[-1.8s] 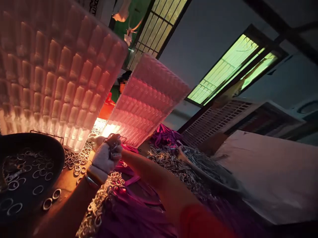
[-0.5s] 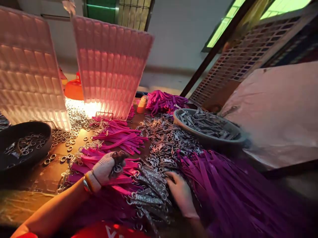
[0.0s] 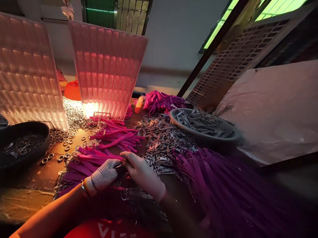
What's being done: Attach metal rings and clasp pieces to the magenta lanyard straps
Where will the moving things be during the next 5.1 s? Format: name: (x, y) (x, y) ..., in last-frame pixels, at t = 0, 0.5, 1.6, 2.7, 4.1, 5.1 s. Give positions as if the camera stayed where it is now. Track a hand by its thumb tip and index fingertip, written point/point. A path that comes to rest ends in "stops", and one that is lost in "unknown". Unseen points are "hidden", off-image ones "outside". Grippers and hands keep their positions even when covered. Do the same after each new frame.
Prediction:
bunch of metal rings: (120, 172) (110, 174) (116, 154) (105, 161) (107, 165) hidden
patterned clasp piece: (125, 163) (127, 162) (140, 144) (110, 157) (119, 156) (139, 168)
left hand: (127, 170)/(126, 175) (118, 160)/(119, 164) (120, 142)/(123, 146) (113, 164)/(115, 153) (115, 155)/(114, 158) (109, 164)/(112, 164)
right hand: (124, 162)/(119, 155) (124, 157)/(123, 152) (135, 136)/(134, 141) (109, 157)/(108, 162) (121, 157)/(117, 151) (117, 165)/(119, 162)

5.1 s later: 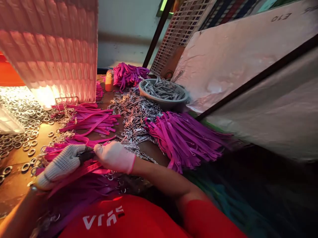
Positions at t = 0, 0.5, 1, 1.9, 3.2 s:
patterned clasp piece: (119, 148) (128, 149) (128, 149) hidden hidden
magenta lanyard strap: (75, 174) (95, 162) (95, 162) hidden hidden
patterned clasp piece: hidden hidden (141, 143) (102, 154) (123, 143)
right hand: (97, 154)/(99, 150) (140, 144)/(137, 142) (142, 144)/(140, 143) (99, 157)/(94, 146) (124, 143)/(119, 138)

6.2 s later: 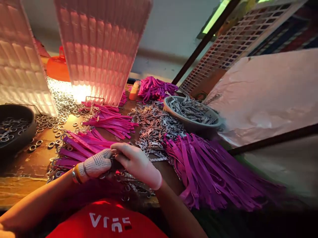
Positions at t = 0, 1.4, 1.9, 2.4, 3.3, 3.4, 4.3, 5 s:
patterned clasp piece: (116, 153) (120, 152) (144, 143) (138, 146) (117, 146) (116, 146) (138, 152) hidden
magenta lanyard strap: hidden hidden (109, 126) (112, 123) (87, 141) (87, 141) (102, 140) hidden
patterned clasp piece: hidden hidden hidden hidden hidden hidden (157, 151) (125, 144)
right hand: (115, 156)/(109, 149) (121, 149)/(122, 156) (147, 141)/(142, 139) (143, 146)/(138, 141) (116, 147)/(116, 140) (114, 149)/(116, 138) (155, 153)/(151, 151) (130, 146)/(128, 140)

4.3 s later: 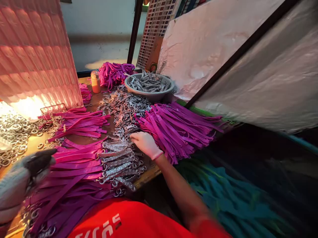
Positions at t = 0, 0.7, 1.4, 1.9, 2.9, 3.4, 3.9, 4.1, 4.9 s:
bunch of metal rings: hidden (88, 169) (80, 176) (83, 156) (86, 133) hidden hidden hidden hidden
patterned clasp piece: (132, 138) (95, 149) (84, 147) (84, 157) (107, 142) (103, 147) (101, 147) (94, 146) (86, 150)
magenta lanyard strap: hidden hidden hidden hidden hidden (71, 137) (71, 142) (63, 152) (49, 167)
right hand: (131, 140)/(128, 140) (100, 148)/(97, 143) (81, 148)/(81, 142) (86, 156)/(83, 157) (106, 141)/(103, 140) (103, 146)/(98, 138) (101, 145)/(96, 139) (94, 145)/(89, 141) (86, 155)/(84, 146)

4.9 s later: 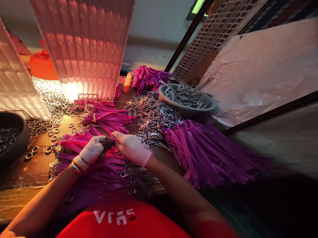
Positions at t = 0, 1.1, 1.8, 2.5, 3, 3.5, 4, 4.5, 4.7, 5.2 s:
bunch of metal rings: hidden hidden hidden hidden (131, 154) (122, 134) (119, 138) (116, 142) (114, 144) hidden
magenta lanyard strap: (82, 143) (103, 151) (103, 151) (103, 151) hidden hidden hidden hidden hidden hidden
patterned clasp piece: hidden (160, 144) (148, 155) (123, 169) (139, 150) (141, 148) (137, 142) (132, 140) (125, 137) (121, 139)
magenta lanyard strap: hidden hidden hidden hidden hidden hidden (108, 123) (102, 130) (99, 135) (86, 146)
right hand: (114, 144)/(113, 135) (163, 148)/(162, 144) (148, 158)/(144, 153) (124, 172)/(127, 176) (143, 144)/(139, 143) (145, 129)/(139, 129) (141, 137)/(135, 136) (136, 138)/(131, 132) (130, 138)/(125, 131) (125, 140)/(122, 136)

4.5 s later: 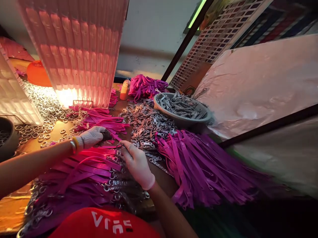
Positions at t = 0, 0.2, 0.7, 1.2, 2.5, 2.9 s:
bunch of metal rings: (100, 152) (98, 155) hidden hidden hidden (91, 160)
patterned clasp piece: (120, 149) (114, 146) (110, 147) (110, 153) (120, 162) (132, 166)
magenta lanyard strap: (89, 139) (82, 144) (71, 155) (71, 157) (90, 160) (102, 159)
right hand: (122, 148)/(118, 141) (116, 148)/(112, 140) (112, 150)/(110, 145) (107, 157)/(109, 153) (112, 168)/(110, 160) (149, 153)/(146, 152)

